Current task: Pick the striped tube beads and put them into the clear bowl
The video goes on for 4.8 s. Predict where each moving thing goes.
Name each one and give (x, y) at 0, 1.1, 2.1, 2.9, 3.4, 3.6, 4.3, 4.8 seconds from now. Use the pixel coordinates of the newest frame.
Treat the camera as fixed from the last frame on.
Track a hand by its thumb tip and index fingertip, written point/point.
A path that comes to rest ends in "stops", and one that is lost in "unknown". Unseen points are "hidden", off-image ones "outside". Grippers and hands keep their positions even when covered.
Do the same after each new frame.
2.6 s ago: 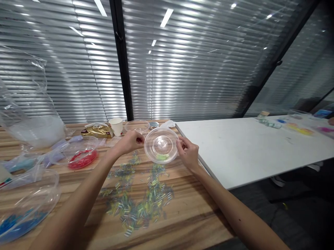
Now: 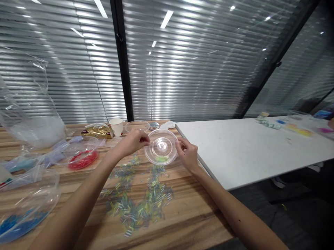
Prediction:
left hand: (150, 143)/(150, 146) (152, 145)/(149, 148) (153, 148)/(148, 153) (154, 149)/(150, 152) (153, 150)/(149, 152) (153, 151)/(149, 153) (155, 153)/(151, 157) (155, 153)/(152, 157)

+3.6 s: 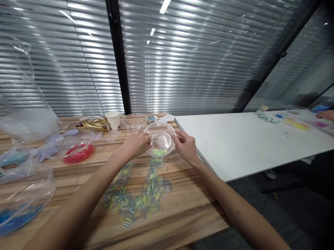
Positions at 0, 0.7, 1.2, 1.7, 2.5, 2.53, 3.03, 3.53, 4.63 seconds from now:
clear plastic bowl with yellow-green beads: (160, 140) (159, 139) (157, 139) (153, 141) (161, 132) stops
left hand: (151, 145)/(147, 147) (153, 147)/(149, 151) (153, 147)/(150, 150) (153, 147)/(150, 151) (142, 133)/(139, 137) (141, 133)/(138, 137) (124, 138)/(117, 139) (130, 144)/(124, 141) (132, 153)/(134, 148)
right hand: (173, 136)/(171, 134) (173, 137)/(171, 134) (171, 137)/(169, 133) (168, 142)/(164, 139) (176, 137)/(172, 132) stops

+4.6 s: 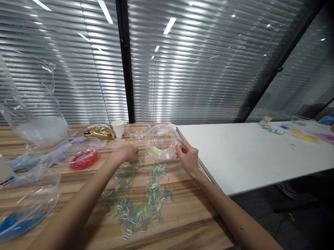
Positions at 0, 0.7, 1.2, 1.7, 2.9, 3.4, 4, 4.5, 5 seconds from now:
clear plastic bowl with yellow-green beads: (162, 142) (165, 141) (161, 144) (161, 146) (154, 156) (155, 156) (157, 160) (158, 160) (160, 161)
left hand: (135, 161)/(138, 156) (149, 164)/(147, 160) (140, 156)/(140, 155) (144, 140)/(141, 142) (151, 138)/(149, 139) (152, 139)/(150, 141) (154, 142)/(150, 144) (155, 144)/(151, 146) (157, 147)/(153, 144)
right hand: (178, 146)/(175, 141) (180, 144)/(177, 140) (178, 146)/(175, 142) (177, 147)/(175, 142) (172, 151)/(168, 147) (172, 149)/(168, 147) (171, 149)/(169, 150) (171, 149)/(170, 153) (172, 148)/(172, 152)

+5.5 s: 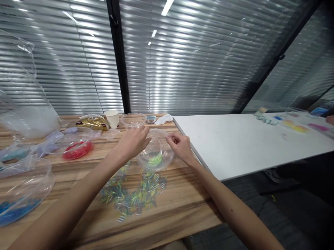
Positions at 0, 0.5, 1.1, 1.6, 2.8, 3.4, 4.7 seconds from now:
clear plastic bowl with yellow-green beads: (155, 150) (155, 150) (155, 150) (155, 151) (155, 152) (155, 152) (147, 150)
left hand: (150, 137)/(147, 133) (150, 137)/(147, 134) (149, 136)/(146, 134) (149, 137)/(146, 135) (150, 140)/(145, 134) (149, 139)/(145, 133) (147, 128)/(145, 128)

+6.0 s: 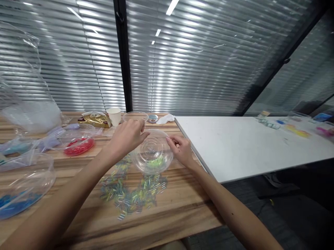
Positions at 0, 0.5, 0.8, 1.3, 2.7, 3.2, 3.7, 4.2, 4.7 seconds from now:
clear plastic bowl with yellow-green beads: (153, 151) (154, 154) (154, 153) (154, 153) (154, 157) stops
left hand: (148, 132)/(141, 134) (150, 134)/(142, 134) (151, 133)/(141, 135) (150, 133)/(144, 131) (153, 136)/(146, 134) (153, 137)/(148, 134) (153, 137)/(148, 133) (153, 137)/(145, 135) (146, 139)/(138, 141)

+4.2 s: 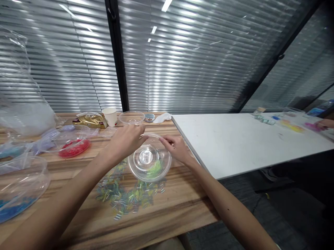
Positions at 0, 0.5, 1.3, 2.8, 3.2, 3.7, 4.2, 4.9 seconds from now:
clear plastic bowl with yellow-green beads: (149, 158) (148, 158) (146, 158) (147, 155) (148, 155) (146, 152) (145, 153) (149, 145)
left hand: (148, 136)/(141, 135) (141, 139)/(133, 141) (136, 138)/(132, 142) (140, 136)/(134, 137) (142, 132)/(136, 134) (141, 129)/(137, 129) (137, 132)/(135, 132) (140, 128)/(138, 125)
right hand: (161, 139)/(159, 144) (161, 140)/(157, 142) (160, 141)/(154, 137) (162, 140)/(157, 135) (163, 139)/(158, 135) (162, 138)/(158, 132) (161, 138)/(157, 134) (169, 133)/(165, 129)

